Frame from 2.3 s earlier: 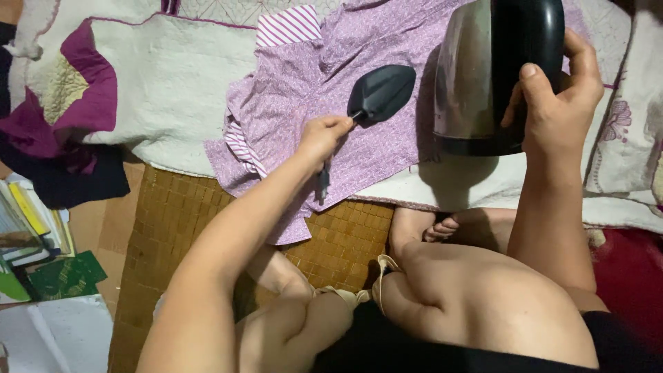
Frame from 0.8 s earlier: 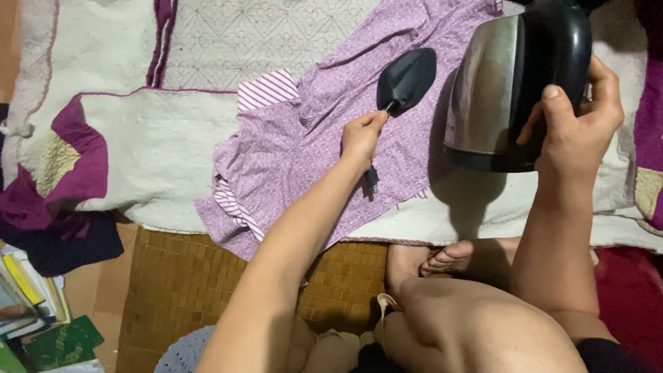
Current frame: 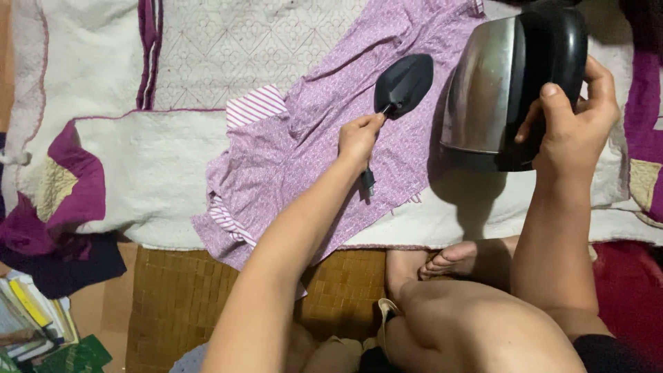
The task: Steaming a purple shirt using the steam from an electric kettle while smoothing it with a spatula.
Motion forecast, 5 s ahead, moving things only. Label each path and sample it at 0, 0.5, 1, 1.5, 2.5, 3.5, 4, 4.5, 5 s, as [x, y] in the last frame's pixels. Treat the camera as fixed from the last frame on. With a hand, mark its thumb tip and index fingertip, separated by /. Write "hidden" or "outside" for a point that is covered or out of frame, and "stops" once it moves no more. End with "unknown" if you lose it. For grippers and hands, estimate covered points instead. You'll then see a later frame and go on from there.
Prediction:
steel electric kettle with black handle: [510, 89] [526, 90] [513, 87] [507, 91] [524, 91] [518, 84] [487, 95] [430, 114] [411, 126]
black paddle-shaped spatula tool: [401, 88] [429, 63] [383, 116] [371, 142] [438, 63] [403, 131] [376, 162] [343, 182] [334, 161]
left hand: [382, 115]/[383, 120] [409, 95]/[408, 102] [355, 141]/[358, 146] [341, 165]/[346, 174] [415, 87]/[413, 89] [376, 155]/[382, 160] [349, 188]/[353, 198] [314, 207]/[319, 215] [309, 190]/[314, 199]
right hand: [546, 85]/[566, 60] [561, 91]/[587, 66] [548, 91]/[572, 62] [543, 90]/[563, 64] [566, 82]/[582, 61] [563, 61]/[574, 42] [525, 77]/[532, 60] [464, 97]/[469, 75] [431, 117]/[437, 81]

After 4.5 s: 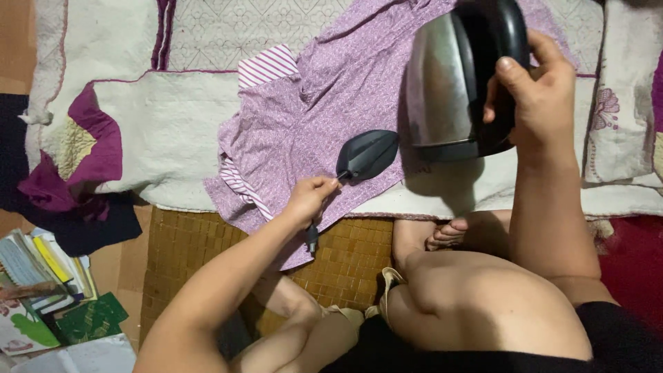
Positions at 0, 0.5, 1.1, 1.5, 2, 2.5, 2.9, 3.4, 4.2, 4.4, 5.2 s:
steel electric kettle with black handle: [463, 81] [443, 91] [421, 98] [436, 90] [403, 107] [450, 82] [421, 99] [421, 99] [410, 105] [407, 111] [396, 121]
black paddle-shaped spatula tool: [365, 157] [356, 136] [330, 118] [359, 101] [326, 126] [357, 103] [347, 126] [345, 145] [327, 138] [317, 140] [309, 154]
left hand: [334, 180]/[339, 189] [331, 164]/[335, 173] [311, 153]/[320, 161] [338, 135]/[347, 143] [305, 160]/[313, 167] [337, 137]/[346, 144] [322, 157]/[329, 165] [317, 170]/[321, 174] [299, 166]/[304, 171] [290, 167]/[296, 172] [279, 175]/[282, 181]
right hand: [501, 60]/[506, 40] [466, 81]/[474, 45] [440, 90]/[447, 51] [452, 79]/[463, 44] [421, 102]/[426, 61] [469, 69]/[481, 38] [437, 93]/[445, 53] [441, 90]/[448, 54] [431, 97]/[437, 59] [430, 97]/[436, 67] [424, 107]/[428, 78]

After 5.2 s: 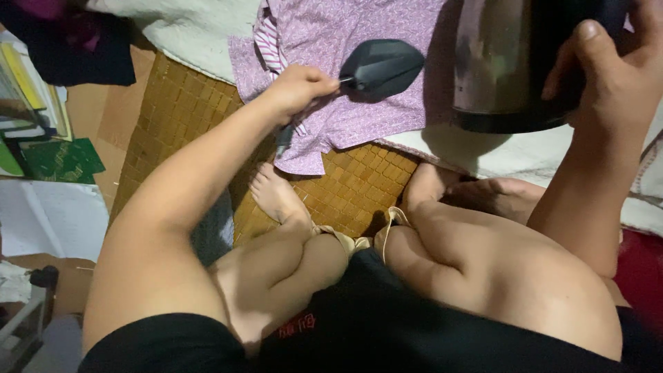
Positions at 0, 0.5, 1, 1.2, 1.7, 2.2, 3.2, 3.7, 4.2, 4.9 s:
steel electric kettle with black handle: [528, 50] [514, 44] [536, 36] [530, 38] [561, 32] [606, 28] outside outside [624, 6] [474, 34]
black paddle-shaped spatula tool: [378, 70] [377, 75] [368, 73] [361, 73] [416, 59] [442, 28] outside [551, 18] [418, 41] [320, 50]
left hand: [336, 85]/[336, 94] [340, 91]/[339, 98] [325, 86]/[324, 90] [318, 86]/[315, 91] [376, 73]/[371, 80] [399, 48]/[388, 61] [546, 16]/[537, 38] [503, 38]/[497, 54] [372, 64]/[372, 77] [288, 89]/[289, 92]
right hand: [585, 38]/[602, 2] [570, 33]/outside [586, 27]/outside [579, 28]/outside [614, 28]/outside [662, 27]/outside outside outside outside [509, 29]/outside

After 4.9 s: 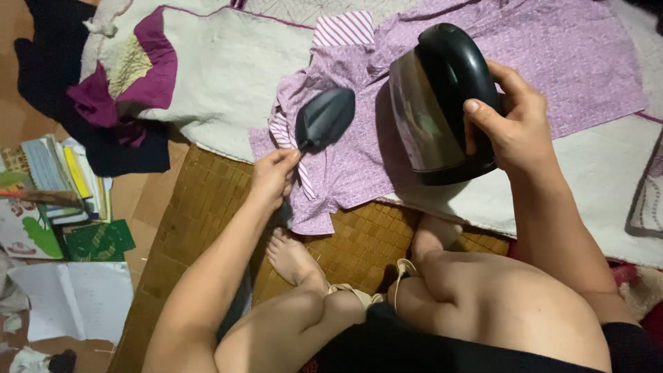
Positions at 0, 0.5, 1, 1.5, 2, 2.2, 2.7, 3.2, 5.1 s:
steel electric kettle with black handle: [441, 108] [431, 116] [446, 113] [463, 111] [482, 103] [492, 106] [552, 97] [631, 94] [461, 108]
black paddle-shaped spatula tool: [323, 121] [341, 107] [343, 97] [363, 112] [356, 145] [367, 148] [420, 138] [477, 126] [324, 146]
left hand: [298, 154]/[299, 155] [319, 142]/[327, 147] [322, 132]/[330, 137] [340, 144]/[348, 151] [323, 165]/[329, 173] [334, 164]/[337, 173] [386, 151]/[386, 157] [442, 138]/[438, 145] [301, 175]/[302, 178]
right hand: [466, 104]/[473, 64] [460, 114]/[465, 72] [476, 107]/[481, 71] [499, 103]/[503, 71] [520, 99]/[522, 71] [532, 101]/[535, 71] [594, 94]/[604, 64] outside [495, 102]/[501, 70]

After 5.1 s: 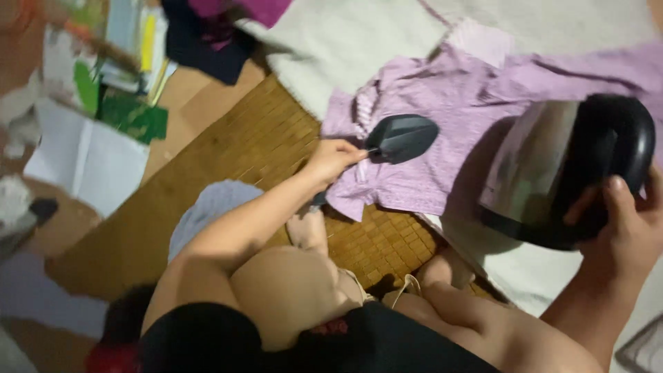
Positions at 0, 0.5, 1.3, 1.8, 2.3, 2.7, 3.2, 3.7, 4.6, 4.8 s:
steel electric kettle with black handle: [566, 171] [515, 172] [447, 174] [438, 168] [465, 157] [458, 157] [475, 153] [519, 158] [527, 150] [534, 154]
black paddle-shaped spatula tool: [399, 140] [384, 128] [379, 125] [350, 144] [374, 128] [393, 127] [401, 115] [432, 92] [428, 86] [418, 117]
left hand: [364, 155]/[361, 158] [363, 146]/[359, 155] [350, 145]/[346, 148] [323, 156]/[316, 164] [341, 141]/[338, 146] [362, 144]/[359, 151] [368, 127]/[364, 130] [397, 113]/[391, 118] [398, 122]/[402, 132] [390, 150]/[396, 160]

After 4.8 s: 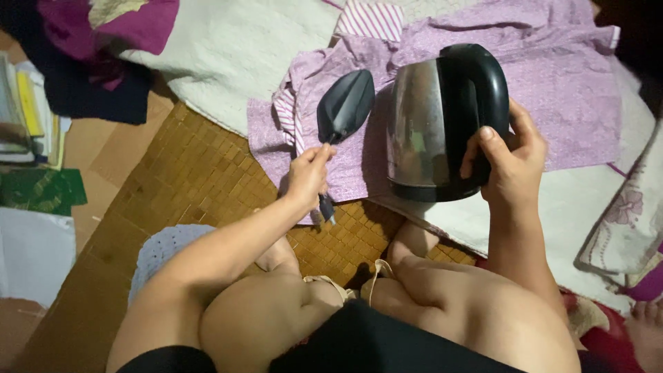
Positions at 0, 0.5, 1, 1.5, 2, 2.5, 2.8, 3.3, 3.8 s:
steel electric kettle with black handle: [446, 125] [549, 132] [653, 143] [641, 141] [525, 42] outside outside [451, 6] [451, 6]
black paddle-shaped spatula tool: [344, 108] [394, 115] [487, 117] [455, 157] [373, 103] [350, 99] [338, 85] [293, 23] [281, 28]
left hand: [327, 147]/[335, 155] [366, 141]/[369, 152] [455, 137]/[454, 147] [421, 170]/[414, 173] [344, 132]/[346, 137] [314, 132]/[320, 140] [298, 119]/[306, 127] [255, 50]/[259, 60] [245, 68]/[232, 51]
right hand: [483, 129]/[492, 98] [577, 133]/[580, 115] outside [642, 143]/outside [566, 54]/[557, 36] outside outside [487, 49]/[477, 44] [305, 202]/[284, 183]

